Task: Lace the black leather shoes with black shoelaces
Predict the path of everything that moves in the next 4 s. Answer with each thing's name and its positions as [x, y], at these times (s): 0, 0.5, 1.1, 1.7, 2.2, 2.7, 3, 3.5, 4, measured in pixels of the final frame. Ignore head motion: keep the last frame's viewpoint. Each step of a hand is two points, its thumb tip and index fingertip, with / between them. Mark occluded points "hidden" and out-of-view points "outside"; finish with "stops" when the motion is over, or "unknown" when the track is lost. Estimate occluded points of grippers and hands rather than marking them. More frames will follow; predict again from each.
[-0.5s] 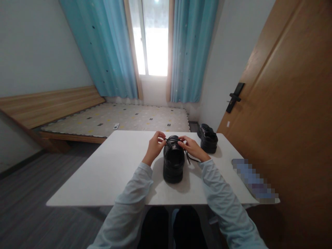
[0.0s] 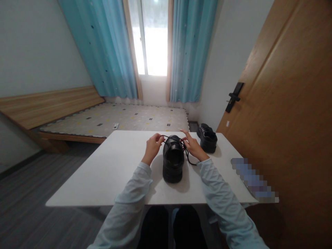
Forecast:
left hand: [164, 137]/[163, 140] [164, 136]/[164, 137] [166, 144]/[165, 144] [160, 140]/[161, 138] [175, 149]/[172, 135] [175, 150]/[174, 137] stops
right hand: [185, 141]/[180, 131] [185, 143]/[179, 137] [185, 143]/[179, 140] [183, 143]/[178, 142] [183, 143]/[179, 142] [184, 141]/[184, 141] [185, 137]/[186, 137] [191, 133]/[190, 134] [189, 133]/[187, 135]

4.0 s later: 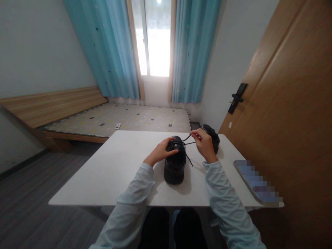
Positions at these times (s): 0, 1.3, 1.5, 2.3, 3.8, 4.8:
black shoelace: [187, 143] [180, 143] [180, 143] [186, 151] [183, 148] [188, 145]
left hand: [177, 151]/[176, 139] [176, 142]/[174, 146] [177, 143]/[175, 147] [189, 162]/[194, 164] [178, 155]/[179, 153] [181, 159]/[182, 156]
right hand: [192, 134]/[189, 136] [175, 151]/[174, 139] [175, 151]/[174, 139] [176, 151]/[175, 140] [193, 133]/[186, 134] [191, 134]/[188, 136]

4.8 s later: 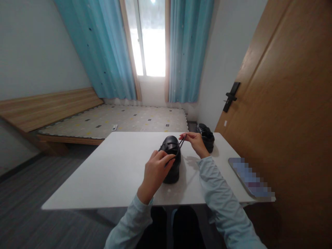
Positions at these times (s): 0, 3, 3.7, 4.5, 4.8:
black shoelace: [180, 145] [154, 159] [125, 123] [150, 170] [148, 175]
left hand: [173, 159]/[174, 156] [159, 153]/[160, 151] [101, 111]/[108, 112] [159, 159]/[159, 159] [159, 163]/[159, 158]
right hand: [183, 135]/[180, 136] [162, 155]/[154, 146] [161, 154]/[159, 143] [166, 150]/[160, 153] [166, 148]/[161, 150]

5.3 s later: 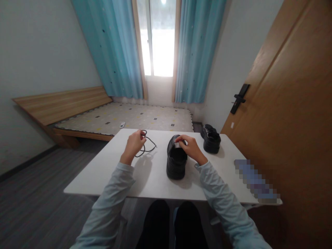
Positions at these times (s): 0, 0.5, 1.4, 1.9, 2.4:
black shoelace: [145, 145] [136, 152] [132, 152] stops
left hand: [144, 139]/[145, 136] [134, 147]/[133, 146] [179, 156]/[180, 157] [181, 155]/[181, 155] unknown
right hand: [180, 142]/[175, 143] [181, 147]/[176, 149] [178, 149]/[173, 145] [179, 146]/[175, 144] [178, 146]/[175, 145]

